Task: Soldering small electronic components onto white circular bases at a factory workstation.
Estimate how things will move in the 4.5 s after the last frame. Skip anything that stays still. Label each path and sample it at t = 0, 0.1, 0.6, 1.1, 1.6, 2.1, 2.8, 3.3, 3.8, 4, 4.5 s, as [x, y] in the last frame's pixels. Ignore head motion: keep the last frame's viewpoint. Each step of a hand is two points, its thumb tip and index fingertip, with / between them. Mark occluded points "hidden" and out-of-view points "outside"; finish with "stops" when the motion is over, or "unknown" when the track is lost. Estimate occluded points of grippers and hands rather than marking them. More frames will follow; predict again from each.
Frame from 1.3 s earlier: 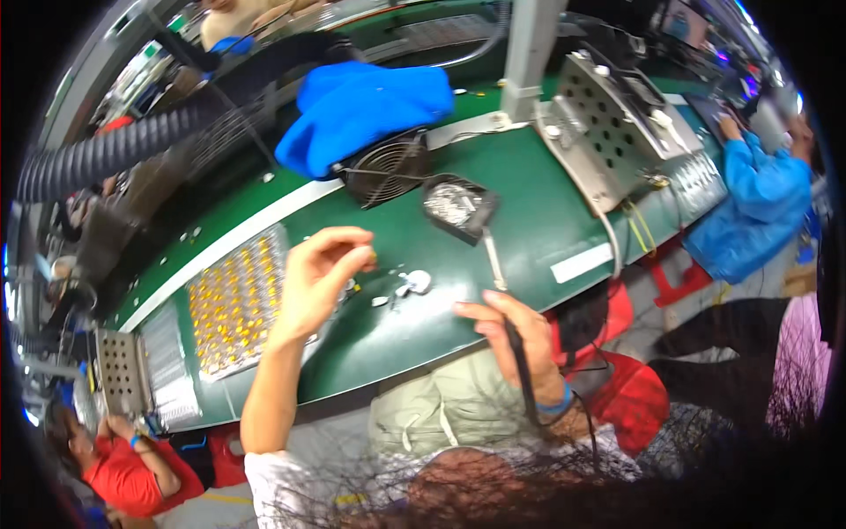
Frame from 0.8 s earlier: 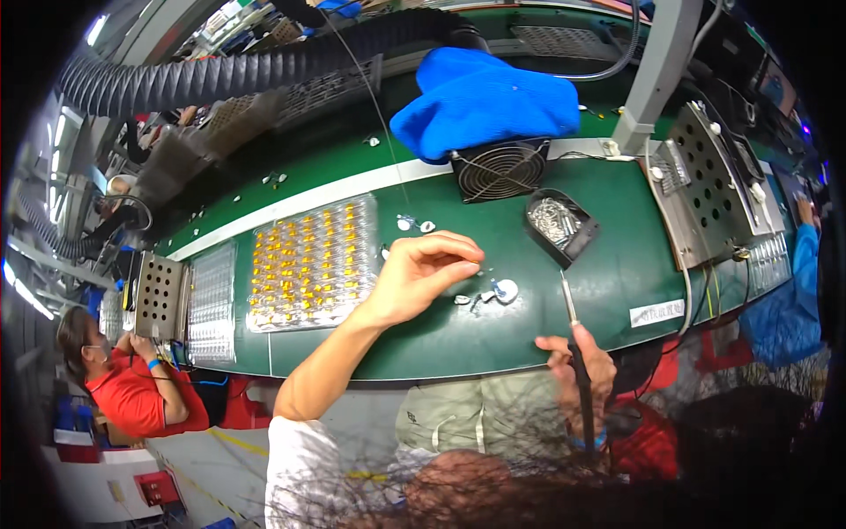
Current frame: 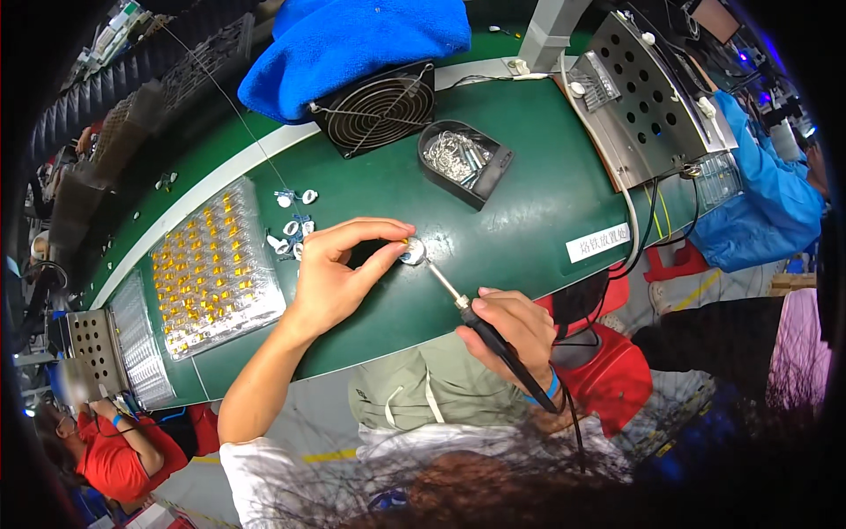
soldering iron: [481, 325] [475, 322] [468, 317] [473, 318] [487, 311] [476, 314] [474, 313] [474, 313] [477, 313] [480, 309] [520, 258]
white circular base with blue board: [411, 253] [411, 253] [411, 253] [411, 253] [412, 249] [410, 249] [407, 248] [406, 247] [405, 244] [404, 242] [311, 254]
small yellow electronic component: [406, 242] [405, 241] [394, 243] [387, 244] [395, 242] [391, 245] [388, 244] [389, 243] [390, 239] [391, 238] [315, 193]
right hand: [455, 328]/[478, 302] [453, 327]/[475, 301] [446, 326]/[465, 297] [450, 324]/[471, 295] [464, 323]/[487, 288] [456, 322]/[476, 294] [455, 321]/[473, 292] [455, 318]/[471, 291] [456, 322]/[475, 294] [460, 318]/[480, 287] [489, 248]/[495, 205]

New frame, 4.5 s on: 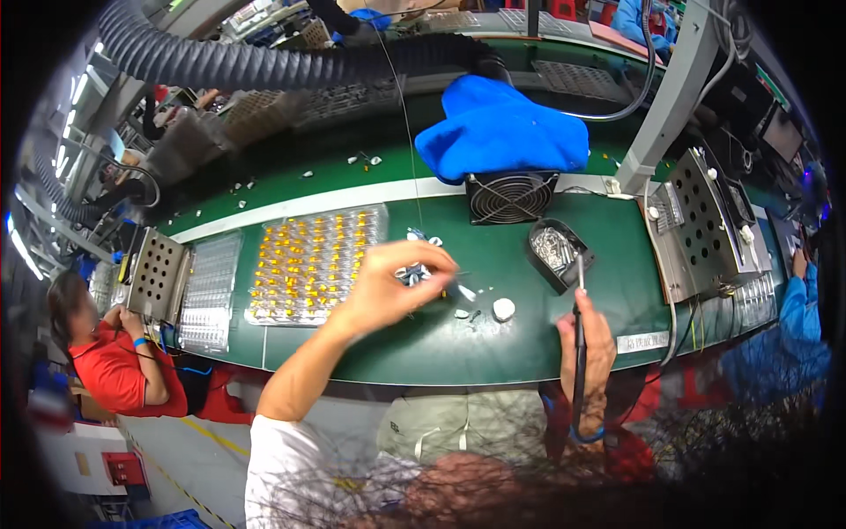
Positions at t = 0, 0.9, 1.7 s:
soldering iron: [580, 337] [551, 340] [529, 331]
white circular base with blue board: [456, 274] [419, 149] [419, 149]
small yellow electronic component: [480, 234] [411, 156] [411, 156]
left hand: [443, 276]/[448, 268] [371, 191]/[371, 182] [474, 313]/[478, 305]
right hand: [558, 325]/[573, 291] [533, 333]/[544, 307] [509, 339]/[509, 328]

